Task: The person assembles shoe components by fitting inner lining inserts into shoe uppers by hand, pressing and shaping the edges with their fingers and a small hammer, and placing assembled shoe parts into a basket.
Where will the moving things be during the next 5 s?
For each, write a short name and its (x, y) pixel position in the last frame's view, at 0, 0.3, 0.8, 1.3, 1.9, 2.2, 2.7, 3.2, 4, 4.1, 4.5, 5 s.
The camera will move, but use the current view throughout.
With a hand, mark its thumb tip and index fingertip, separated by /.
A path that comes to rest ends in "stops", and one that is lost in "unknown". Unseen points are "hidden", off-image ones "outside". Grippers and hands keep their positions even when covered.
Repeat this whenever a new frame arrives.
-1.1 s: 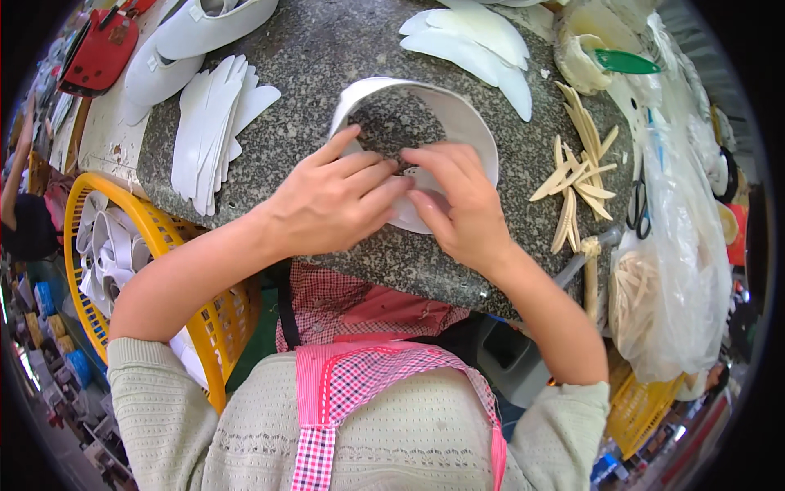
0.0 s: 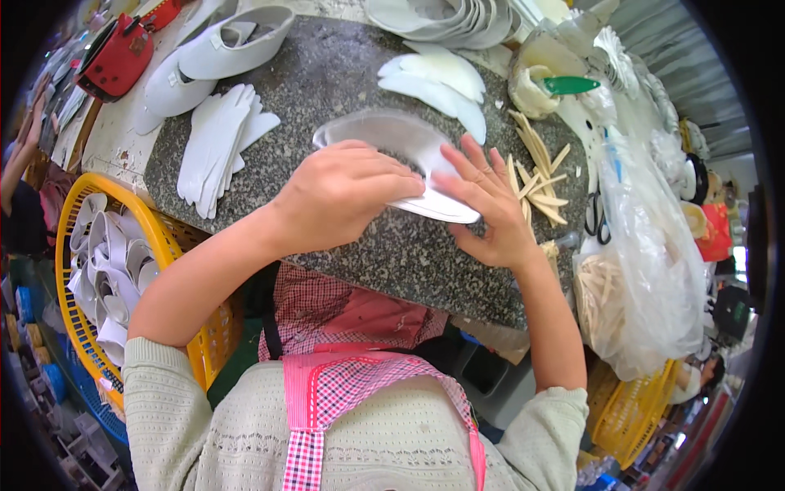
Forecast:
white shoe upper with jeweled bow: (399, 163) (413, 201) outside (380, 1) stops
white shoe upper: (178, 85) (178, 85) (178, 85) (267, 63) (461, 102) (402, 215) (387, 178) stops
white shoe upper: (237, 43) (237, 43) (230, 39) outside outside (215, 64) stops
translucent crescent insert: (423, 91) (423, 91) (423, 91) (423, 91) (423, 91) (423, 91) (424, 88) (437, 66) (406, 198) (392, 217) (383, 223) (382, 217)
left hand: (385, 202)/(415, 189) (374, 152)/(391, 145) (271, 56)/(266, 31) outside (120, 5)/outside (321, 87)/(320, 66) (386, 228)/(389, 196) (430, 67)/(445, 25) (371, 187)/(358, 183) (356, 209)/(344, 203) (352, 220)/(342, 208) (343, 210)/(325, 175)
right hand: (469, 211)/(444, 181) (470, 195)/(452, 174) (422, 1)/outside (271, 31)/(279, 4) (532, 84)/(505, 64) (441, 164)/(408, 146) (443, 109)/(456, 83) (453, 81)/(451, 93) (456, 200)/(456, 201) (435, 216)/(442, 222) (417, 230)/(432, 236) (411, 223)/(427, 224)

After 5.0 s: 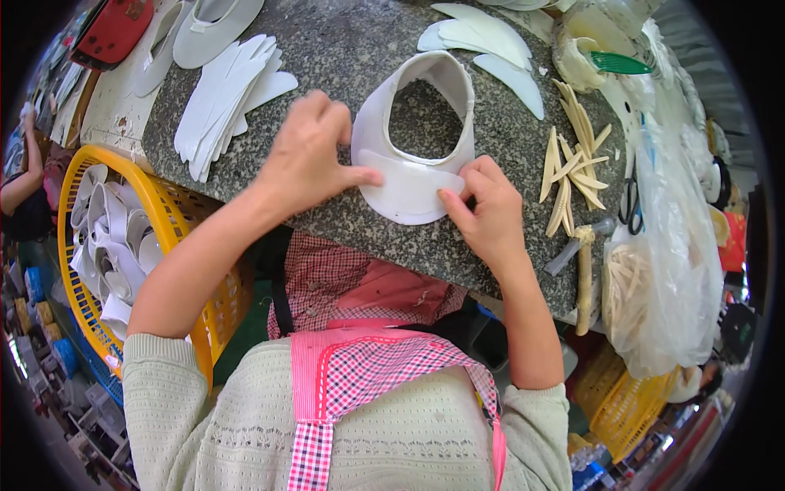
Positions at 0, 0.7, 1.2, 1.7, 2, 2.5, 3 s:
white shoe upper: (415, 137) (443, 150) (447, 270) (531, 138) (513, 132) (513, 124) (492, 138)
translucent crescent insert: (411, 187) (479, 235) (426, 340) (456, 289) (477, 250) (509, 177) (487, 207)
left hand: (364, 175)/(345, 135) (393, 218)/(387, 197) (393, 316)/(446, 275) (449, 108)/(520, 81) (452, 129)/(494, 45) (456, 148)/(467, 37) (475, 122)/(495, 96)
right hand: (442, 193)/(459, 195) (486, 246)/(481, 179) (468, 221)/(463, 186) (481, 227)/(496, 180) (503, 160)/(487, 136) (554, 132)/(544, 107) (504, 131)/(503, 113)

